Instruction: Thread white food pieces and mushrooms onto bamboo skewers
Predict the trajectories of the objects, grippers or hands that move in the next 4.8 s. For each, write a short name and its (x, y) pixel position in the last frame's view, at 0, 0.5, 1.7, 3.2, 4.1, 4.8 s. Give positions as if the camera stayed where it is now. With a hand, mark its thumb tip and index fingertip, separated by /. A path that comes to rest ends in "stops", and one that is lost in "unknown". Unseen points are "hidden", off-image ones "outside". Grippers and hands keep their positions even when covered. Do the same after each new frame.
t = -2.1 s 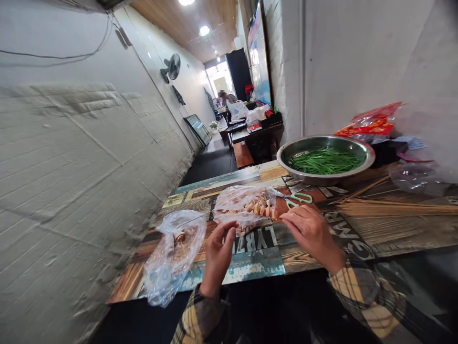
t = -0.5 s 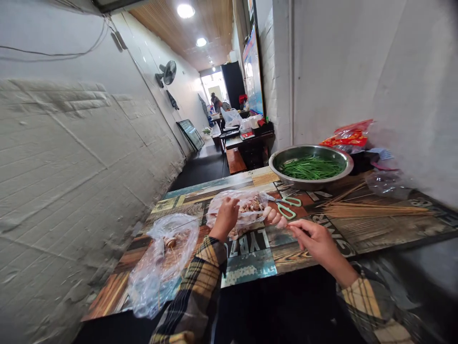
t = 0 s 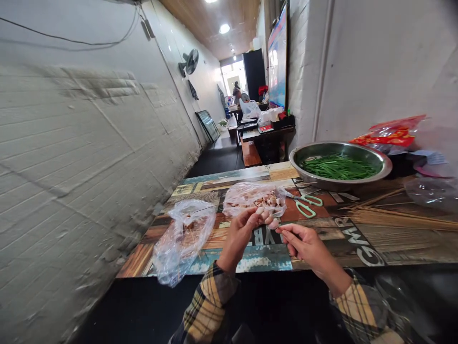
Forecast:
bamboo skewer with food pieces: (272, 224) (272, 226) (271, 200) (252, 204) stops
left hand: (259, 213)/(262, 212) (247, 219)/(250, 218) (254, 205)/(255, 207) (240, 193)/(243, 191) (233, 191)/(237, 195) (236, 192)/(238, 195)
right hand: (280, 230)/(275, 231) (284, 232)/(279, 232) (275, 203)/(272, 208) (259, 210)/(257, 215) (258, 213)/(256, 218) (258, 214)/(257, 219)

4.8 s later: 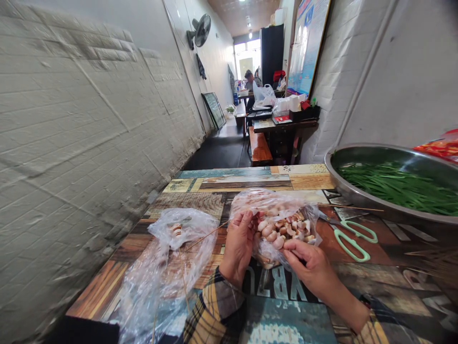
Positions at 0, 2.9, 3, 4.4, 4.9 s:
bamboo skewer with food pieces: (275, 238) (270, 239) (270, 240) (264, 230) (255, 258)
right hand: (284, 251)/(280, 256) (274, 249)/(275, 257) (275, 249)/(274, 256) (272, 248)/(266, 247) (258, 288)/(255, 281)

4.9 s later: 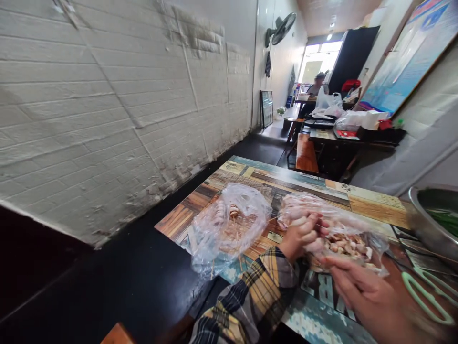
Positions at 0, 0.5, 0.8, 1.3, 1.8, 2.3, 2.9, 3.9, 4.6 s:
bamboo skewer with food pieces: (315, 248) (222, 253) (246, 230) (237, 219) (240, 206) (240, 206) hidden hidden hidden
left hand: (319, 213)/(321, 218) (323, 223)/(329, 225) (324, 227)/(330, 224) (323, 226)/(330, 226) (323, 217)/(328, 219) (317, 211)/(317, 205) (334, 227)/(338, 220) unknown
right hand: (322, 273)/(313, 267) (231, 263)/(234, 272) (244, 240)/(247, 246) (237, 226)/(236, 234) (245, 234)/(243, 232) (379, 252)/(361, 241) (411, 241)/(406, 246) (374, 252)/(363, 253) (362, 252)/(350, 250)

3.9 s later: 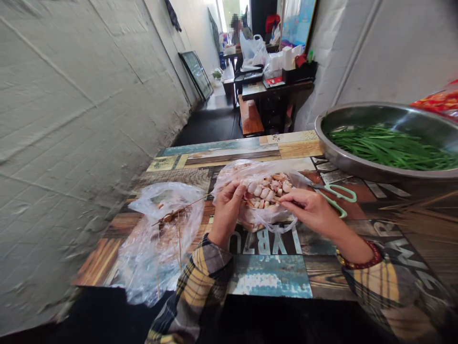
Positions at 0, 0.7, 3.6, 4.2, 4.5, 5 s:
bamboo skewer with food pieces: (269, 196) (264, 195) hidden (174, 206) stops
bamboo skewer with food pieces: hidden hidden hidden hidden (288, 201) (268, 207)

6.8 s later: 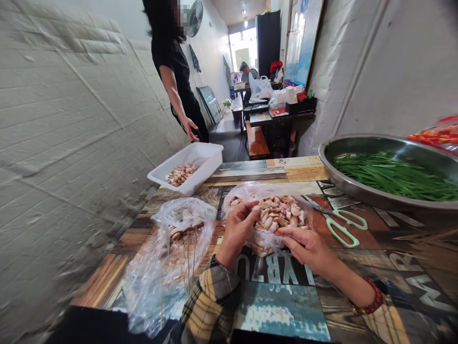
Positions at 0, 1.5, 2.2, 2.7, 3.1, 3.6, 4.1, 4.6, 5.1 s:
left hand: (261, 210)/(261, 204) (257, 211)/(260, 217) (258, 210)/(259, 208) (261, 214)/(262, 217) (260, 214)/(262, 217) (261, 212)/(260, 218) (260, 210)/(261, 204) (258, 210)/(259, 213) (257, 211)/(260, 212)

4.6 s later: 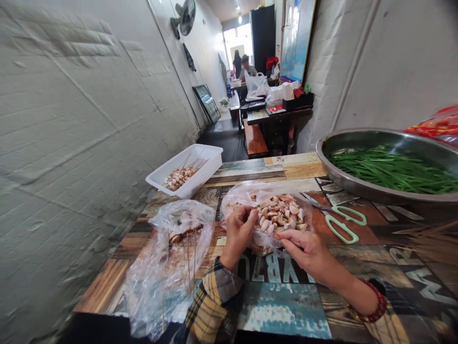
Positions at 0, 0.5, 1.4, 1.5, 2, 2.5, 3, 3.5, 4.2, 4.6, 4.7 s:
bamboo skewer with food pieces: (268, 228) (274, 226) (268, 232) (271, 230) (271, 224) (270, 228) (284, 219) (280, 226) (272, 228) (269, 232) (269, 232)
left hand: (256, 210)/(258, 214) (256, 211)/(259, 212) (242, 205)/(244, 216) (231, 203)/(234, 210) (253, 210)/(252, 219) (265, 218)/(261, 232) (253, 211)/(251, 215) (255, 214)/(256, 210) (254, 215)/(256, 210) (249, 211)/(251, 214) (250, 211)/(252, 214)
right hand: (284, 241)/(273, 242) (288, 239)/(278, 236) (285, 245)/(276, 246) (287, 245)/(278, 245) (284, 238)/(275, 237) (282, 240)/(273, 238) (297, 232)/(288, 231) (293, 238)/(283, 235) (285, 240)/(276, 239) (285, 244)/(274, 244) (284, 244)/(274, 244)

